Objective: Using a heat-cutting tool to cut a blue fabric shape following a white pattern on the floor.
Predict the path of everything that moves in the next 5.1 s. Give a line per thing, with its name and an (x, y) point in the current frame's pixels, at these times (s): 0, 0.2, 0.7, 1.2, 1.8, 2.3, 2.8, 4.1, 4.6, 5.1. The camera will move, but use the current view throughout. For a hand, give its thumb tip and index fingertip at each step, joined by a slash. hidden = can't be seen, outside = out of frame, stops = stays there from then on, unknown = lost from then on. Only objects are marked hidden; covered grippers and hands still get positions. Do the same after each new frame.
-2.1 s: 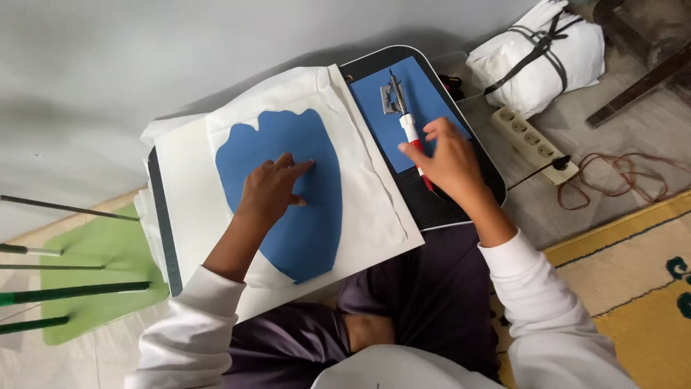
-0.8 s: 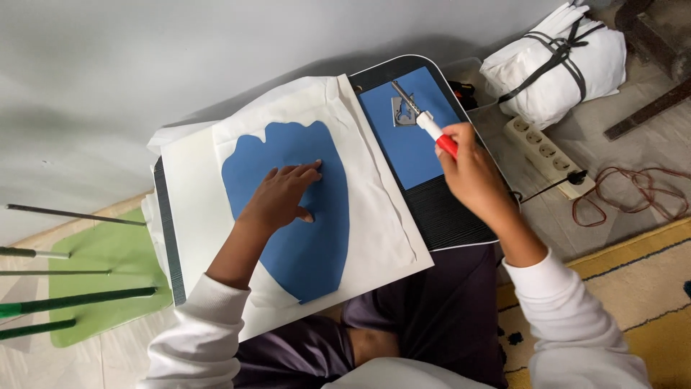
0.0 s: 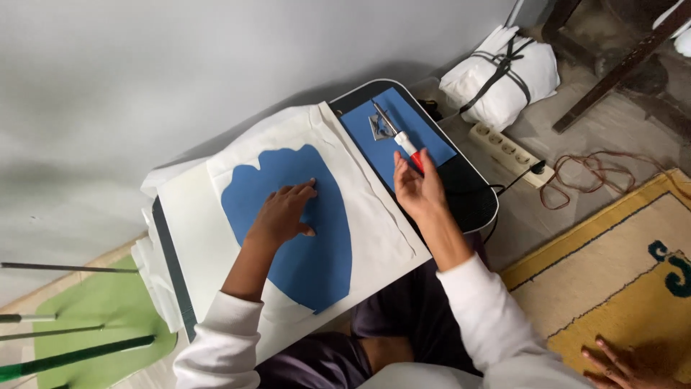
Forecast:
red and white soldering iron: (406, 145) (404, 140) (418, 135) (367, 153) (363, 150) (353, 151) (345, 162) (361, 199) (364, 210) (368, 227)
right hand: (422, 150)/(402, 157) (434, 148)/(402, 147) (439, 139)/(428, 146) (365, 152)/(363, 145) (354, 148)/(360, 143) (340, 149)/(342, 146) (335, 164)/(337, 159) (351, 200)/(352, 195) (353, 210)/(354, 204) (357, 226)/(358, 221)

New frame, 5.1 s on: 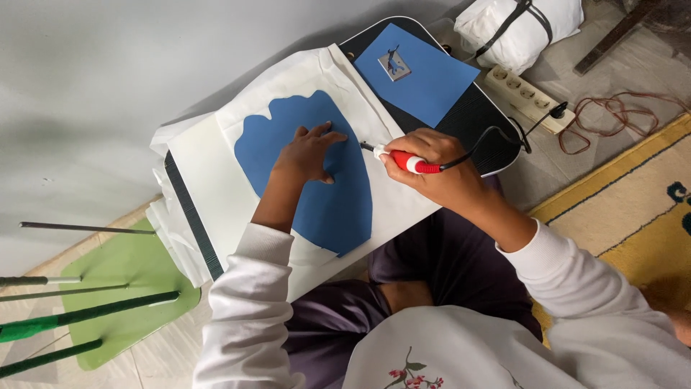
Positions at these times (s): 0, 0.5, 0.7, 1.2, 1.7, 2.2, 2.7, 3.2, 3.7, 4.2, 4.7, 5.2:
red and white soldering iron: (397, 158) (400, 180) (401, 190) (404, 211) (405, 225) (408, 232) (407, 238) (409, 253) (421, 226) (413, 229) (409, 243) (408, 260)
left hand: (330, 184)/(344, 138) (330, 184)/(343, 139) (330, 185)/(344, 139) (329, 185)/(343, 140) (330, 185)/(342, 140) (342, 187)/(343, 140) (356, 191)/(344, 140) stops
right hand: (386, 158)/(387, 152) (387, 179)/(389, 173) (388, 188)/(390, 183) (391, 208)/(391, 202) (391, 224)/(391, 215) (395, 231)/(395, 221) (395, 236)/(394, 227) (396, 248)/(396, 241) (410, 221)/(408, 212) (399, 226)/(398, 217) (394, 239)/(393, 231) (391, 252)/(395, 243)

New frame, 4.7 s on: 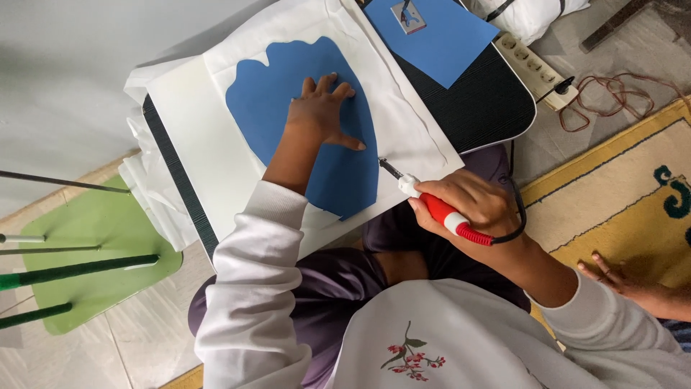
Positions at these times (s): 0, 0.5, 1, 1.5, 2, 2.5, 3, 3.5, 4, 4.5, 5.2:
red and white soldering iron: (432, 202) (432, 220) (441, 201) (435, 202) (430, 224) (427, 240) (428, 256) (491, 225) (500, 33) (455, 33) (462, 32)
right hand: (415, 198)/(415, 188) (411, 212)/(417, 201) (420, 195)/(428, 183) (417, 197)/(417, 188) (406, 218)/(413, 205) (403, 233)/(411, 221) (402, 251)/(409, 234) (466, 225)/(468, 206) (522, 21)/(507, 17) (485, 18)/(466, 20) (434, 143)/(436, 114)

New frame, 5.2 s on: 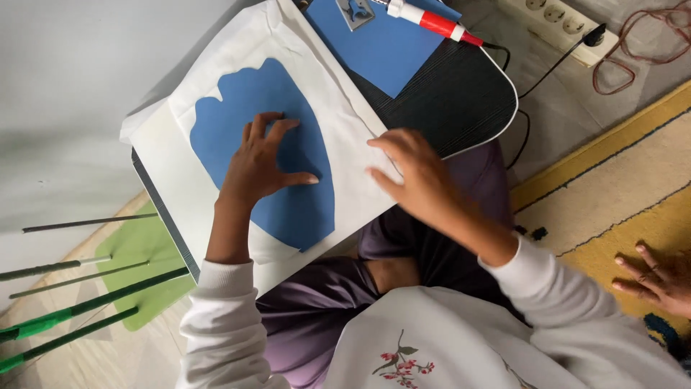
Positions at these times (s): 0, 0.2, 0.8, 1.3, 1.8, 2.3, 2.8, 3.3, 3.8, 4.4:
blue petal-shaped template: (267, 150) (267, 150) (267, 150) (267, 150) (264, 150) (261, 151) (262, 148) (252, 154) stops
white fabric sheet: (331, 128) (331, 127) (326, 137) (326, 137) (326, 137) (326, 137) (326, 137) (309, 143) stops
left hand: (315, 183)/(295, 128) (316, 180)/(288, 138) (310, 181)/(279, 152) (301, 172)/(280, 148) (296, 164)/(277, 151) (316, 145)/(278, 150) (322, 137)/(277, 140) (293, 129)/(271, 139) (286, 131)/(267, 141) (287, 130)/(267, 143)
right hand: (372, 171)/(366, 143) (377, 182)/(368, 154) (330, 124)/(317, 110) (303, 89)/(304, 94) (306, 92)/(307, 97) (289, 102)/(289, 111) (295, 99)/(294, 110) (347, 146)/(348, 100) (351, 128)/(336, 98) (332, 123)/(327, 100)

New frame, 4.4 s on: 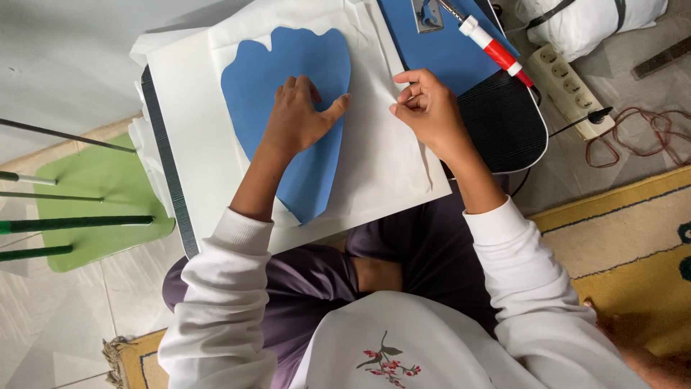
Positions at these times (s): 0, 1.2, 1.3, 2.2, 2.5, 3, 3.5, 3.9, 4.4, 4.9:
blue petal-shaped template: (288, 117) (293, 119) (294, 118) (294, 118) (294, 116) (296, 117) (233, 127) (68, 77) (207, 123) (207, 138)
white fabric sheet: (353, 119) (366, 105) (366, 103) (366, 99) (367, 98) (365, 99) (318, 107) (317, 110) (325, 108) (333, 114)
left hand: (346, 100)/(317, 106) (362, 117)/(321, 100) (364, 119)/(323, 99) (363, 116)/(328, 103) (361, 114)/(328, 101) (359, 123)/(346, 113) (199, 79)/(208, 83) outside (245, 127)/(251, 116) (286, 147)/(262, 145)
right hand: (392, 107)/(395, 84) (381, 100)/(395, 62) (380, 99)/(389, 64) (386, 94)/(386, 66) (382, 86)/(382, 61) (381, 89)/(377, 77) (377, 87)/(376, 82) (376, 89)/(375, 83) (379, 105)/(377, 82) (382, 92)/(384, 69)

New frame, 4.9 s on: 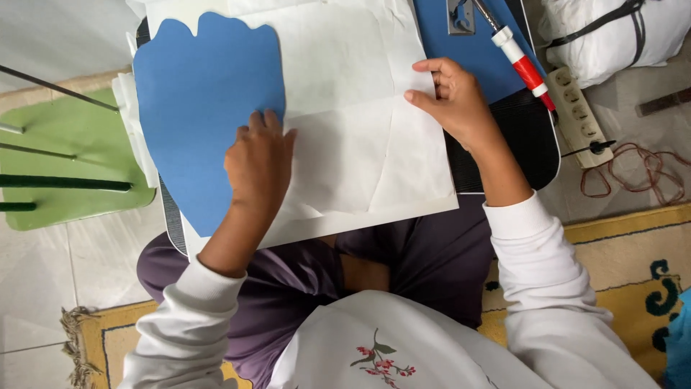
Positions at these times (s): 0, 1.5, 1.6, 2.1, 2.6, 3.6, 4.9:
left hand: (294, 135)/(268, 130) (367, 136)/(377, 104) (365, 135)/(375, 102) (358, 172)/(356, 126) (359, 170)/(356, 125) (360, 186)/(363, 136) (367, 201)/(365, 145)
right hand: (407, 95)/(414, 70) (416, 156)/(435, 97) (416, 154)/(438, 99) (401, 181)/(433, 121) (403, 185)/(427, 129) (377, 213)/(376, 209) (420, 184)/(415, 177)

